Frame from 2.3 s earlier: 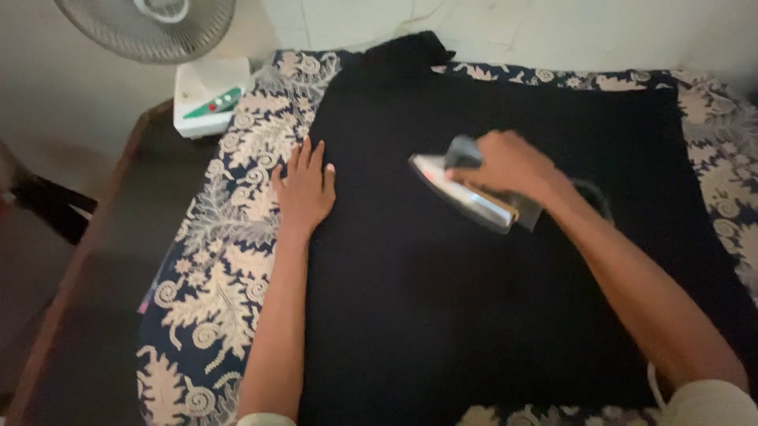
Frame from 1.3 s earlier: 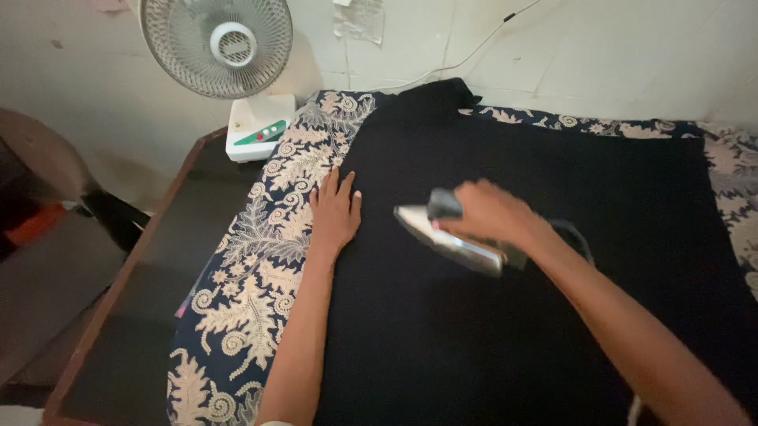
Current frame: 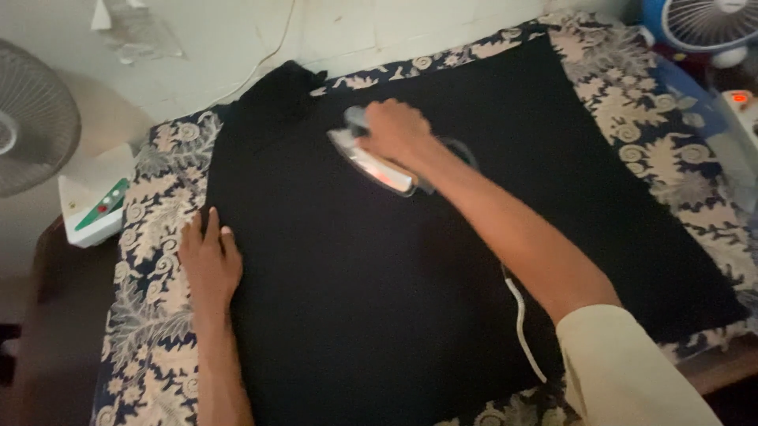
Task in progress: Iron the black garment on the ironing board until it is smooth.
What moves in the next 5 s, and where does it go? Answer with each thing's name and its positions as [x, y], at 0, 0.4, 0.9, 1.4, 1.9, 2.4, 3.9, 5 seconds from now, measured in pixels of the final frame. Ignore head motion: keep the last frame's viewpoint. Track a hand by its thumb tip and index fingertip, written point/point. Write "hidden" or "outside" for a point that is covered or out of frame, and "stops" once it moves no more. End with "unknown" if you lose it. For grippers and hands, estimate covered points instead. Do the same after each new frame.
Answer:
grey and silver clothes iron: [381, 160] [531, 118] [518, 208] [565, 285] [544, 150] [601, 260] [709, 327] [596, 101]
left hand: [223, 231]/[214, 212] [227, 230]/[211, 210] [223, 231]/[209, 213] [425, 311]/[382, 257] [520, 357]/[502, 288] outside outside [575, 327]/[566, 248]
right hand: [360, 141]/[375, 132] [505, 92]/[534, 85] [479, 196]/[497, 190] [525, 273]/[543, 248] [510, 126]/[542, 127] [561, 248]/[578, 226] [650, 304]/[687, 300] [570, 80]/[598, 82]

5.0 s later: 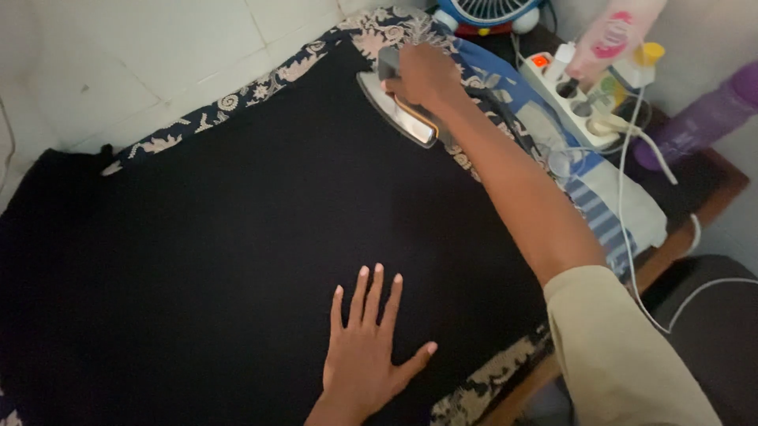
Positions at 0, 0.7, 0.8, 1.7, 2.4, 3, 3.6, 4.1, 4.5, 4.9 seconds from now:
grey and silver clothes iron: [405, 104] [469, 121] [468, 122] [471, 103] stops
black t-shirt: [261, 254] [261, 254] [261, 254] [261, 254] [261, 254] [261, 254] [260, 297] [232, 384] outside outside
left hand: [438, 344]/[399, 276] [428, 344]/[399, 279] [428, 347]/[400, 281] [405, 323]/[399, 300] [92, 272]/[69, 260] outside outside unknown
right hand: [384, 83]/[409, 80] [441, 101]/[480, 99] [439, 100]/[481, 100] [357, 258]/[349, 214] [356, 274]/[358, 226] [355, 277]/[352, 233] [351, 323]/[341, 245] outside outside outside/[340, 332]

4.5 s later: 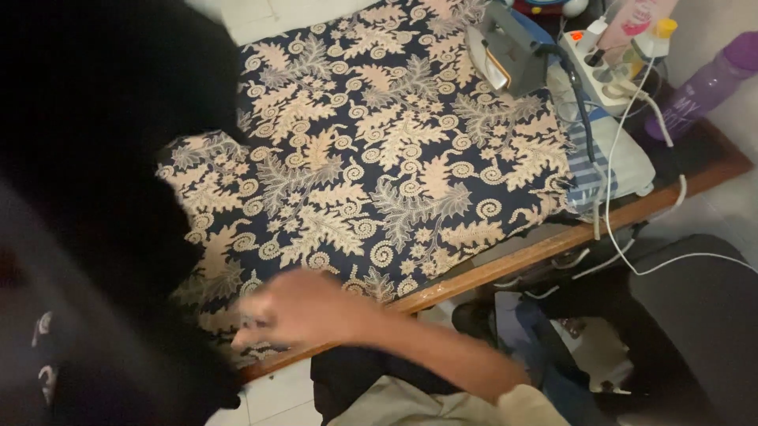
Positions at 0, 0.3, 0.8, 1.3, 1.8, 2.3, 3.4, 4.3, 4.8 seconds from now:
black t-shirt: [244, 209] [194, 254] [225, 280] [272, 259] [256, 267] [238, 263] stops
right hand: [238, 343]/[233, 312] [337, 226]/[365, 148] [396, 271]/[381, 226] [418, 219]/[433, 200] [401, 165]/[416, 140] [389, 162]/[406, 155] [353, 178]/[386, 147] [359, 187]/[382, 156] [363, 209]/[382, 174]

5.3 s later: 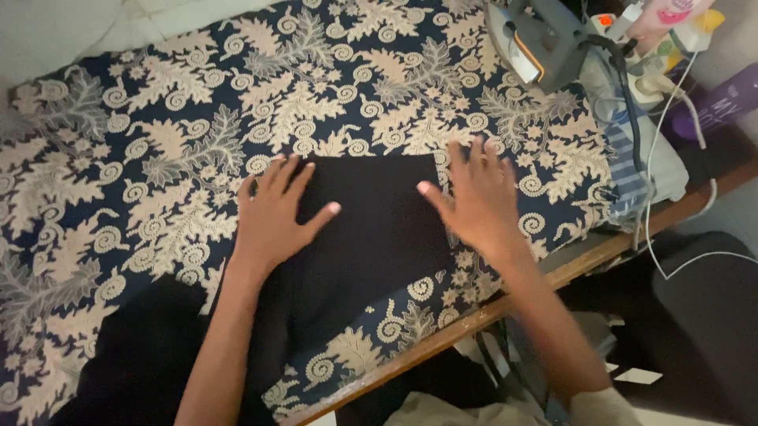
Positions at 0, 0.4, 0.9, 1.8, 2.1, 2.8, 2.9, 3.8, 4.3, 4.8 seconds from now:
grey and silver clothes iron: [535, 45] [535, 45] [527, 42] [395, 213] [392, 211] [368, 191] [382, 219] [367, 220] [356, 198] [369, 228]
left hand: [334, 207]/[310, 167] [294, 193]/[281, 164] [296, 188]/[281, 161] [285, 176]/[274, 161] [281, 183]/[288, 178] [292, 184]/[296, 174] [292, 185]/[295, 174] stops
right hand: [418, 183]/[452, 142] [515, 16]/outside [541, 33]/outside [363, 189]/[388, 169] [356, 180]/[382, 168] [328, 156]/[358, 154] [340, 188]/[372, 184] [323, 178]/[359, 180] [316, 158]/[348, 164] [327, 191]/[362, 191]

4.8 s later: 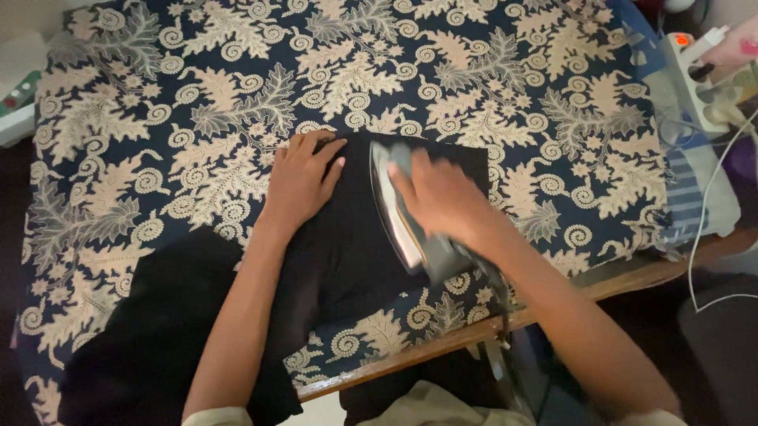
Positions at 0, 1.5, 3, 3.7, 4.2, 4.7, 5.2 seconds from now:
grey and silver clothes iron: [417, 215] [418, 217] [397, 163] [405, 172] [439, 237] [424, 178] [446, 211]
left hand: [342, 160]/[343, 145] [342, 160]/[344, 146] [340, 161]/[344, 139] [340, 161]/[343, 145] [342, 161]/[344, 145] [362, 167]/[367, 150] [360, 172]/[361, 158]
right hand: [390, 171]/[418, 177] [395, 175]/[393, 160] [380, 108]/[379, 99] [380, 122]/[382, 113] [415, 198]/[411, 182] [400, 133]/[398, 121] [422, 172]/[417, 156]

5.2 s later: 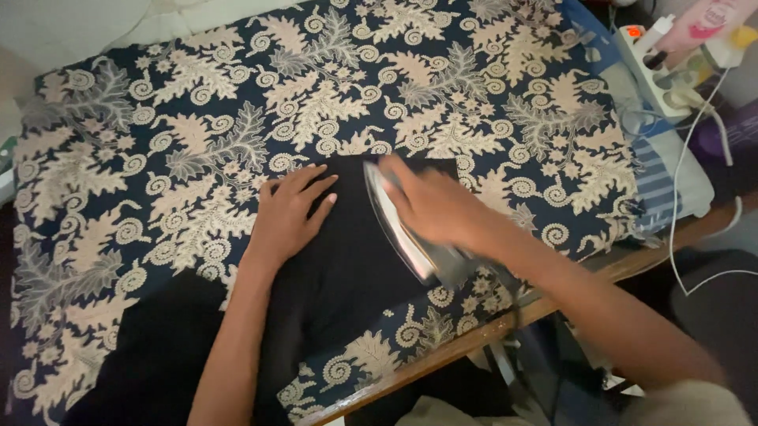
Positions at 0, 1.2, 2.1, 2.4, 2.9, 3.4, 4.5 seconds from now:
grey and silver clothes iron: [419, 227] [481, 262] [426, 187] [476, 262] [423, 130] [478, 283] [432, 271]
left hand: [334, 198]/[334, 184] [334, 197]/[335, 183] [335, 197]/[335, 179] [336, 197]/[336, 179] [333, 197]/[332, 178] [333, 197]/[333, 179] [301, 181]/[290, 177]
right hand: [390, 193]/[386, 177] [463, 227]/[454, 213] [399, 140]/[396, 133] [466, 235]/[458, 216] [410, 82]/[411, 71] [465, 254]/[459, 233] [409, 240]/[401, 226]

